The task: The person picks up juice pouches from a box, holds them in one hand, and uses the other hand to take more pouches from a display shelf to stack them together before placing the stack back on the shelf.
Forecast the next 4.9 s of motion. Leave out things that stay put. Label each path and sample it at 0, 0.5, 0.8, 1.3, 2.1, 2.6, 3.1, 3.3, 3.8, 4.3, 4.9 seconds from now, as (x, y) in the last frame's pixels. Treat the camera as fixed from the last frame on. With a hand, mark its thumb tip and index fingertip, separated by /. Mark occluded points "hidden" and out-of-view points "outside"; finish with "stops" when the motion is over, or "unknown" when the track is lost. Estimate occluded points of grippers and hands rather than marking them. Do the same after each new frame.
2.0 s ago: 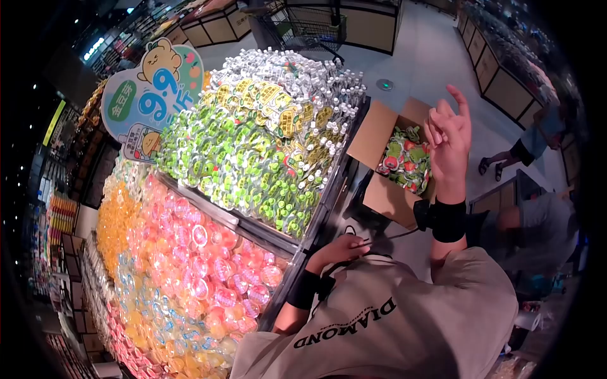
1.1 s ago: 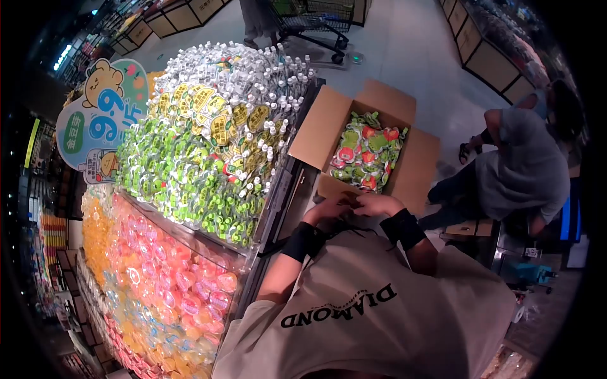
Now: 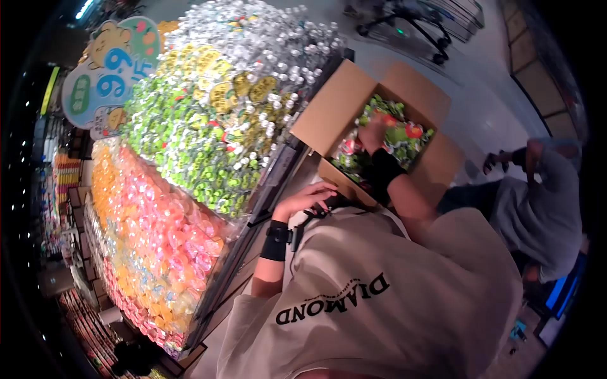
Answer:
stack of green juice pouches: (362, 131) (350, 133) (301, 154) (301, 164) (280, 196) (285, 185) (303, 188) (289, 191) (262, 196) (263, 199) (253, 223)
green apple juice pouch: hidden hidden hidden hidden (368, 123) (365, 126) (311, 183) hidden hidden hidden hidden
green apple juice pouch: hidden hidden hidden hidden hidden hidden hidden hidden (403, 130) (378, 117) (255, 215)
left hand: (330, 191)/(336, 187) (335, 180)/(320, 148) (320, 172)/(300, 145) (307, 184)/(283, 159) (280, 203)/(297, 171) (303, 192)/(292, 162) (319, 209)/(313, 172) (300, 207)/(303, 167) (266, 215)/(275, 166) (268, 216)/(274, 167) (217, 230)/(255, 192)
right hand: (362, 124)/(374, 114) (349, 131)/(362, 111) (300, 153)/(301, 127) (302, 159)/(303, 141) (370, 123)/(376, 119) (362, 134)/(375, 131) (298, 162)/(314, 165) (324, 121)/(327, 128) (397, 147)/(386, 125) (384, 131)/(386, 117) (278, 211)/(282, 207)

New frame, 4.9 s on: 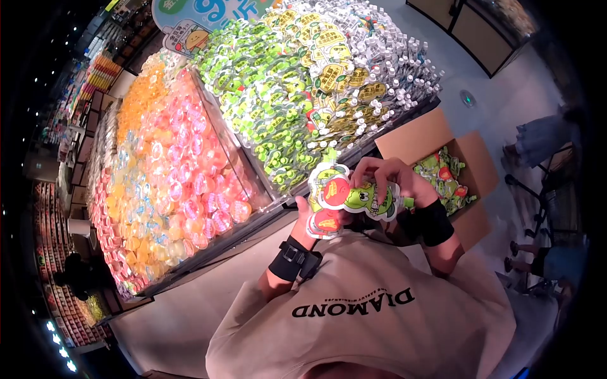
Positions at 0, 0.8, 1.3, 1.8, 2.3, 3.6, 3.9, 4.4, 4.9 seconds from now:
stack of green juice pouches: (325, 204) (250, 206) (233, 208) (241, 202) (250, 197) (262, 186) (264, 184) (268, 185) (257, 189)
green apple juice pouch: (358, 196) (263, 196) (310, 95) (303, 93) (301, 97) (305, 102) (304, 96) hidden hidden
green apple juice pouch: hidden hidden hidden hidden hidden hidden hidden (279, 180) (307, 102)
left hand: (284, 195)/(341, 177) (254, 215)/(271, 188) (240, 225)/(245, 183) (252, 217)/(248, 177) (261, 212)/(257, 170) (260, 192)/(274, 167) (261, 189)/(277, 164) (269, 183)/(291, 166) (259, 184)/(272, 162)
right hand: (388, 201)/(385, 200) (279, 199)/(276, 189) (317, 87)/(314, 81) (309, 82)/(298, 82) (309, 96)/(306, 94) (311, 104)/(304, 97) (308, 89)/(299, 84) (273, 159)/(283, 156) (305, 93)/(303, 82)

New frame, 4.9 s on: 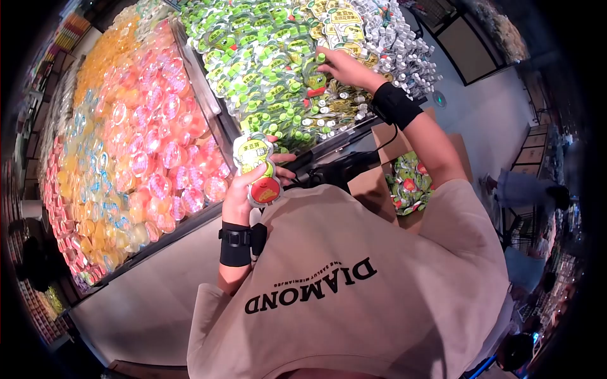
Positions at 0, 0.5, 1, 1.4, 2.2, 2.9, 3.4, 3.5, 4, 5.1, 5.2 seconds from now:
stack of green juice pouches: (256, 168) (269, 164) (279, 167) (259, 167) (288, 161) (320, 92) (319, 99) (320, 99) hidden hidden hidden
green apple juice pouch: (316, 76) (313, 89) hidden hidden hidden hidden hidden hidden hidden hidden hidden
green apple juice pouch: hidden hidden (287, 165) (309, 53) hidden hidden hidden hidden hidden hidden hidden
left hand: (264, 162)/(273, 136) (259, 140)/(286, 129) (281, 141)/(304, 142) (254, 143)/(280, 136) (277, 133)/(309, 143) (295, 142)/(308, 135) (290, 145)/(304, 140) (286, 146)/(299, 141) (348, 228)/(378, 193) (371, 214)/(372, 204) (374, 213)/(374, 206)
right hand: (316, 66)/(316, 54) (317, 88)/(313, 80) (287, 142)/(301, 134) (316, 37)/(318, 23) (286, 143)/(287, 136) (328, 84)/(320, 78) (322, 97)/(315, 92) (321, 97)/(316, 92) (408, 135)/(408, 125) (399, 185)/(426, 170) (398, 188)/(424, 165)

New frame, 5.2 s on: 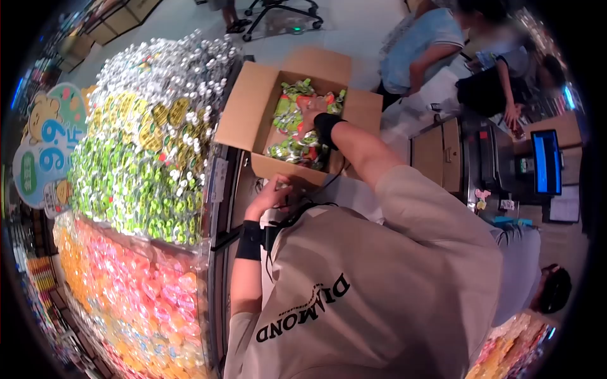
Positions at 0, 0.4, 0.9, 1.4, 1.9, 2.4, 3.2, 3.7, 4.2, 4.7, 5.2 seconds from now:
stack of green juice pouches: hidden hidden hidden (287, 114) (287, 114) (288, 121) (266, 172) (237, 211) (248, 234) (219, 245) (232, 291)
green apple juice pouch: hidden hidden hidden hidden hidden hidden hidden hidden (303, 137) (259, 194) hidden
left hand: (291, 186)/(288, 180) (290, 186)/(288, 181) (291, 188)/(291, 184) (290, 187)/(291, 182) (292, 187)/(291, 184) (286, 184)/(287, 184) (264, 173)/(272, 160) (235, 200)/(233, 190) (230, 222)/(242, 203) (230, 239)/(216, 228) (224, 285)/(231, 260)
right hand: (300, 140)/(303, 98) (302, 128)/(295, 98) (305, 131)/(294, 96) (299, 129)/(293, 101) (297, 127)/(298, 123) (300, 125)/(291, 119) (276, 172)/(272, 173) (257, 218)/(256, 209) (312, 147)/(293, 146) (250, 182)/(252, 184) (238, 192)/(236, 193)

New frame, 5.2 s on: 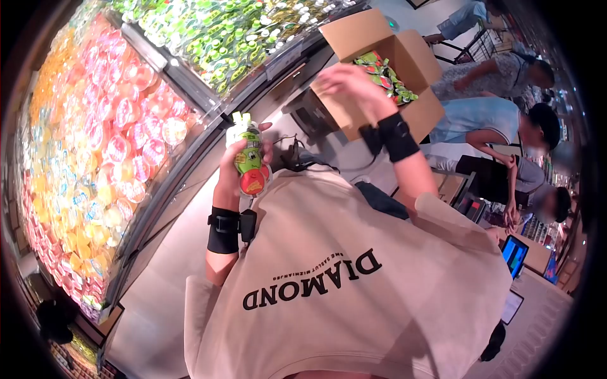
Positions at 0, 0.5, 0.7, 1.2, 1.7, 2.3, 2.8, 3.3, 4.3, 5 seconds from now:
stack of green juice pouches: (248, 156) (255, 157) (253, 152) (274, 131) (271, 148) (267, 141) (281, 130) (285, 135) (250, 142) (209, 184)
green apple juice pouch: hidden (375, 68) (375, 69) (292, 115) hidden hidden hidden hidden hidden hidden
green apple juice pouch: hidden hidden hidden hidden hidden (378, 75) (292, 127) hidden hidden hidden
green apple juice pouch: hidden hidden hidden hidden hidden hidden hidden hidden (289, 90) (229, 173)
left hand: (251, 141)/(269, 124) (248, 145)/(268, 120) (243, 127)/(264, 114) (270, 109)/(273, 103) (275, 150)/(283, 117) (275, 137)/(277, 109) (268, 108)/(295, 109) (283, 136)/(290, 102) (247, 141)/(256, 119) (222, 195)/(213, 151)
right hand: (329, 72)/(321, 73) (376, 74)/(378, 74) (376, 72)/(378, 72) (304, 105)/(299, 109) (379, 84)/(375, 76) (381, 76)/(387, 73) (303, 96)/(309, 105) (331, 49)/(330, 60) (307, 113)/(297, 117) (212, 178)/(215, 165)

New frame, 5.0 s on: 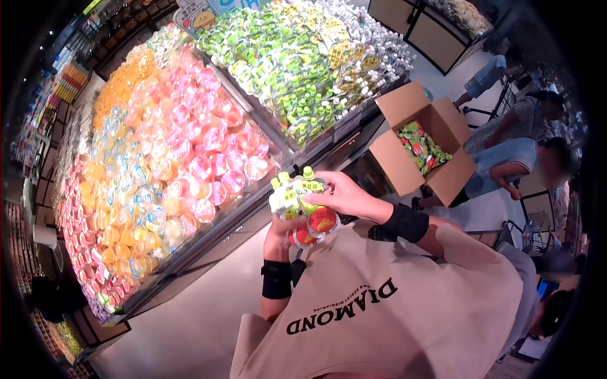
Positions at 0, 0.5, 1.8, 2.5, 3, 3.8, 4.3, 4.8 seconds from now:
stack of green juice pouches: (291, 210) (269, 204) (280, 132) (279, 97) (266, 118) (269, 106) (262, 95) (251, 104)
green apple juice pouch: (314, 201) (312, 0) (267, 21) hidden hidden hidden hidden hidden
green apple juice pouch: hidden hidden hidden (284, 76) outside (269, 2) hidden hidden
green apple juice pouch: hidden hidden hidden hidden hidden hidden (270, 86) outside
left hand: (304, 219)/(296, 186) (278, 211)/(267, 178) (281, 129)/(270, 124) (282, 83)/(278, 81) (266, 108)/(260, 105) (252, 96)/(263, 92) (258, 75)/(257, 73) (241, 89)/(241, 89)
right hand: (306, 197)/(306, 190) outside/(325, 4) (267, 23)/(269, 18) (275, 57)/(284, 52) outside outside (260, 67)/(267, 67) outside

